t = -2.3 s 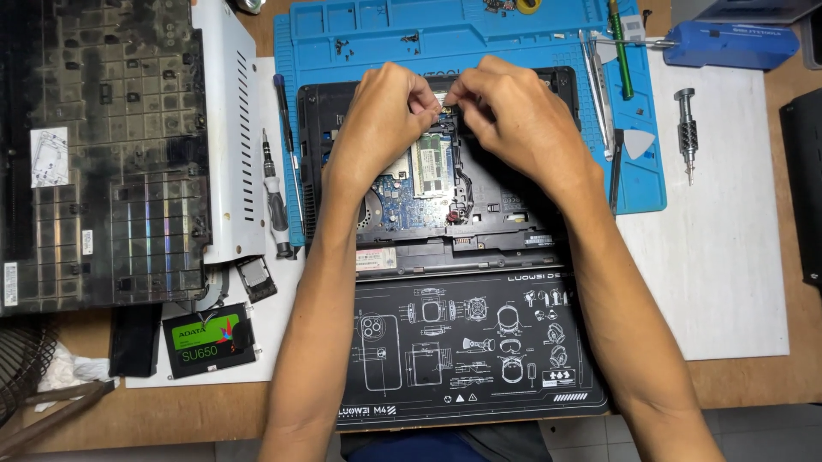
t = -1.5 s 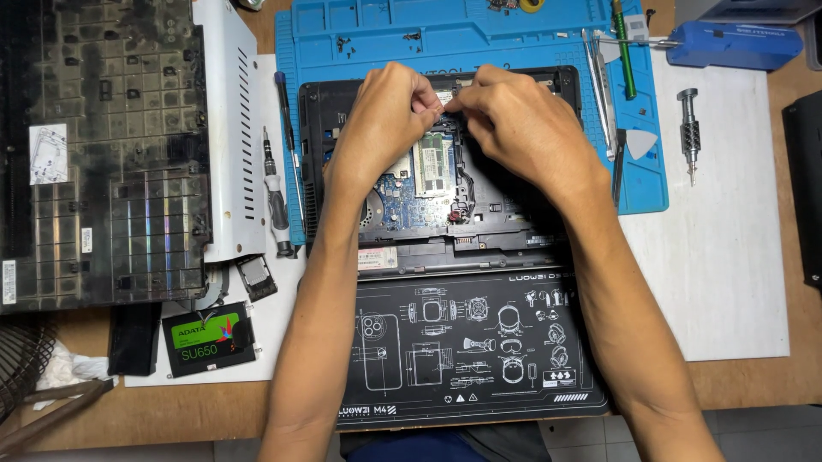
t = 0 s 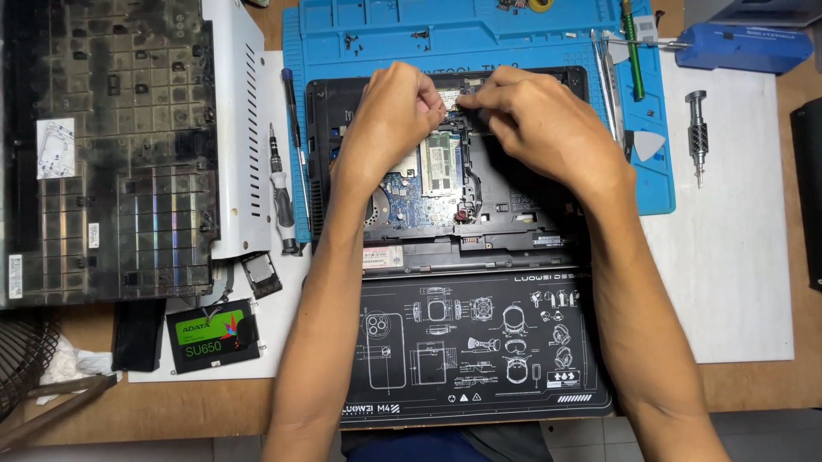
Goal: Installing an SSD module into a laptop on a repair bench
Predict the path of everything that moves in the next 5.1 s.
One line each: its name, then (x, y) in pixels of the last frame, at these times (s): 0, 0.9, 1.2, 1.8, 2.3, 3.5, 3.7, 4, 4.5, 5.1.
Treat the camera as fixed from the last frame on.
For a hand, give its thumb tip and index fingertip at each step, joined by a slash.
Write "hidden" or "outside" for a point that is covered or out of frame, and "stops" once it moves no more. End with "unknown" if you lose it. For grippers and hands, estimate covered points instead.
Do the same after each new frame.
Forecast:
left hand: (443, 114)/(441, 128) (427, 119)/(437, 128) (430, 119)/(442, 125) (430, 116)/(436, 126) (430, 117)/(433, 129) (439, 121)/(441, 123) (431, 116)/(435, 124) (438, 109)/(438, 120) (434, 106)/(441, 115) (446, 103)/(444, 112)
right hand: (496, 116)/(461, 97) (515, 108)/(473, 95) (504, 116)/(459, 102) (500, 118)/(457, 106) (509, 117)/(463, 97) (491, 117)/(458, 111) (502, 124)/(456, 106) (463, 118)/(467, 104) (457, 119)/(464, 109) (447, 116)/(465, 106)

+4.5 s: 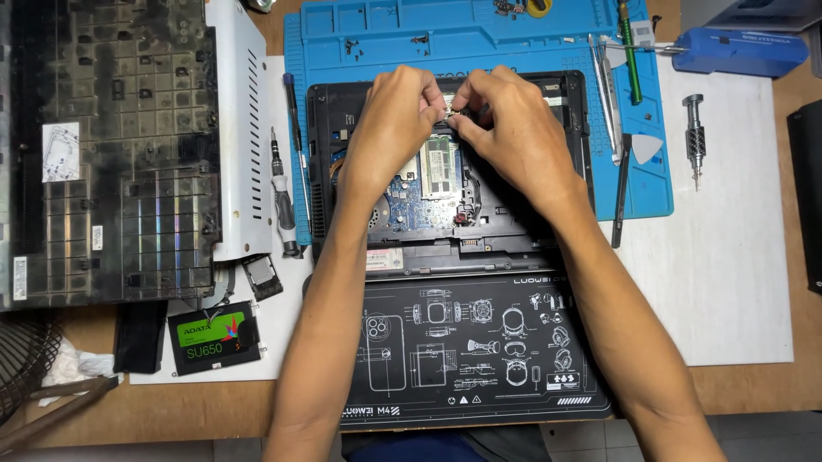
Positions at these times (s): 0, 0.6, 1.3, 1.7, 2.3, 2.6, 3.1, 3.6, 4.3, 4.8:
left hand: (434, 110)/(441, 120) (446, 107)/(444, 116) (431, 115)/(433, 125) (432, 112)/(439, 121) (438, 110)/(442, 114) (437, 110)/(438, 115) (433, 105)/(436, 120) (425, 107)/(436, 121) (424, 109)/(421, 127) (429, 116)/(436, 128)
right hand: (457, 123)/(463, 114) (446, 120)/(465, 110) (454, 120)/(463, 112) (456, 121)/(463, 113) (456, 121)/(462, 113) (453, 118)/(462, 113) (455, 121)/(462, 112) (460, 124)/(465, 114) (448, 109)/(447, 110) (464, 107)/(439, 109)

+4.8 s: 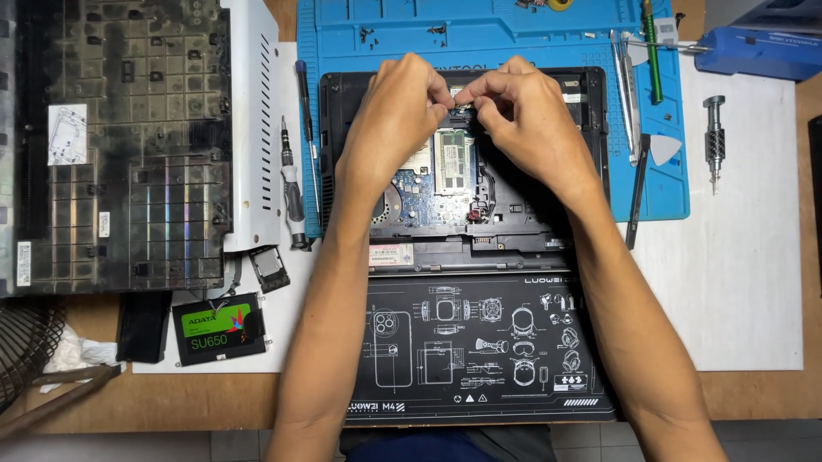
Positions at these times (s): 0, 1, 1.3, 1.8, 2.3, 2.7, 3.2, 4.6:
right hand: (482, 101)/(456, 102) (506, 106)/(461, 101) (504, 102)/(468, 101) (506, 100)/(468, 98) (502, 104)/(473, 103) (506, 101)/(470, 102) (503, 103)/(469, 103) (500, 108)/(467, 103)

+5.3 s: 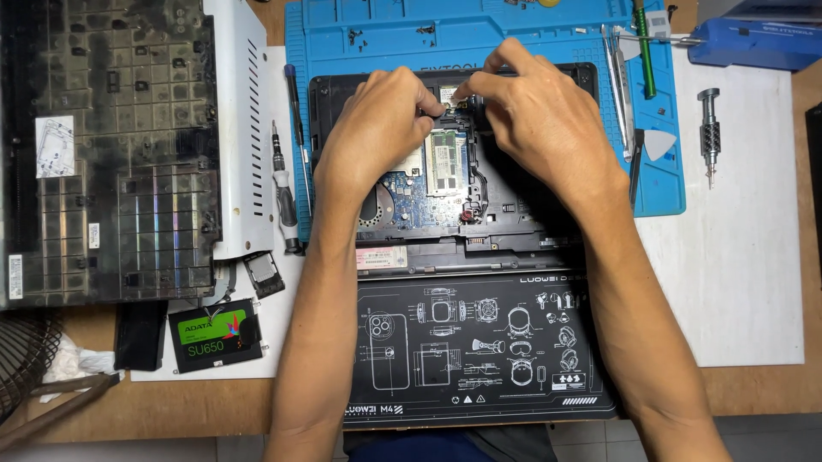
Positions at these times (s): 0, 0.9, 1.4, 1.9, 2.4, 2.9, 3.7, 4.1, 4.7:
left hand: (431, 123)/(443, 114) (412, 117)/(442, 117) stops
right hand: (497, 99)/(465, 93) (486, 108)/(461, 109) (478, 108)/(467, 114) (495, 107)/(452, 97) (491, 105)/(454, 101) (494, 105)/(454, 101) (484, 109)/(460, 111) (484, 113)/(461, 117) (495, 106)/(452, 104)

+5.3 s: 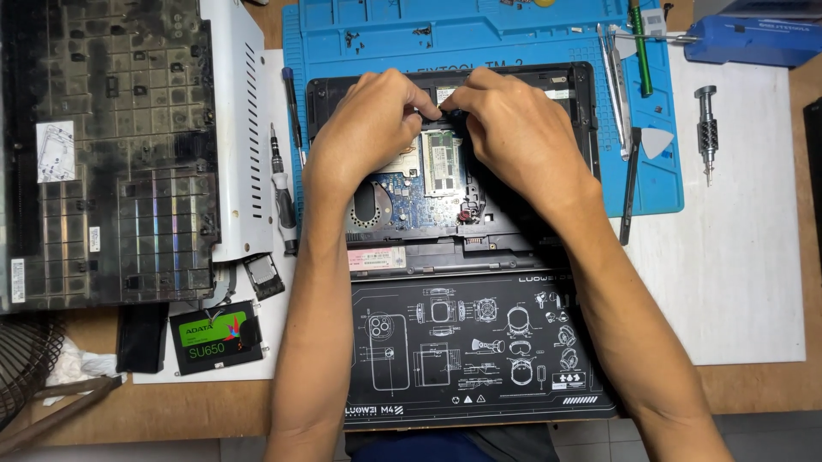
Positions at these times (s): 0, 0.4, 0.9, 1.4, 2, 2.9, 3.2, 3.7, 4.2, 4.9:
thin black antenna cable: (447, 113) (440, 116) (438, 118) (457, 108) (461, 107) stops
left hand: (406, 116)/(441, 119) (405, 117)/(438, 116) (405, 115)/(433, 116) (417, 124)/(441, 108) (403, 137)/(423, 143) (417, 122)/(462, 85) (428, 120)/(463, 90) (439, 117)/(461, 111) (438, 110)/(461, 116) (432, 113)/(460, 118)
right hand: (478, 113)/(455, 108) (470, 116)/(457, 114) (466, 121)/(456, 118) (507, 101)/(479, 85) (567, 81)/(546, 55) (511, 110)/(473, 88) (512, 108)/(473, 85) (514, 106)/(476, 88) (505, 103)/(477, 88) (471, 104)/(476, 95)

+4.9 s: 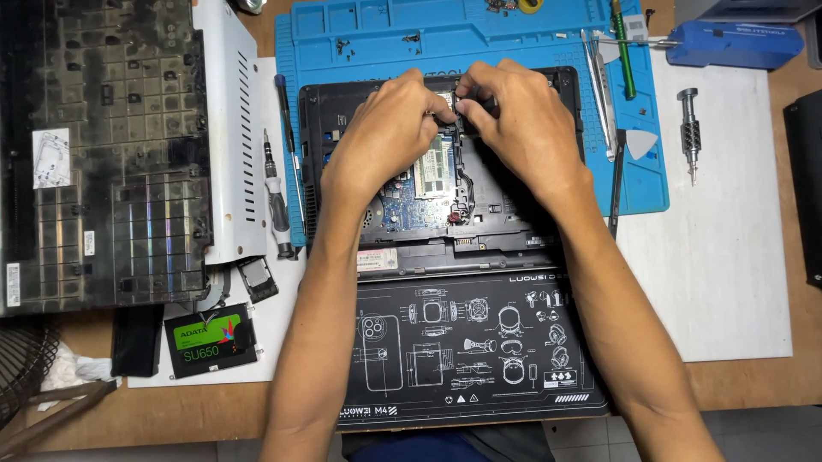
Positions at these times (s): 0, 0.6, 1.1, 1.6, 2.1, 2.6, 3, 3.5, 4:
left hand: (423, 117)/(452, 121) (428, 113)/(448, 122) (437, 121)/(443, 123) (437, 110)/(445, 122) (437, 108)/(455, 111) (443, 116)/(451, 116) (450, 113)/(455, 113) (450, 113)/(440, 105) (450, 112)/(438, 106)
right hand: (462, 107)/(466, 99) (459, 110)/(467, 96) (463, 110)/(465, 98) (465, 108)/(462, 99) (483, 105)/(472, 96) (478, 106)/(470, 102) (474, 106)/(471, 102) (476, 106)/(468, 98) (469, 108)/(470, 101)

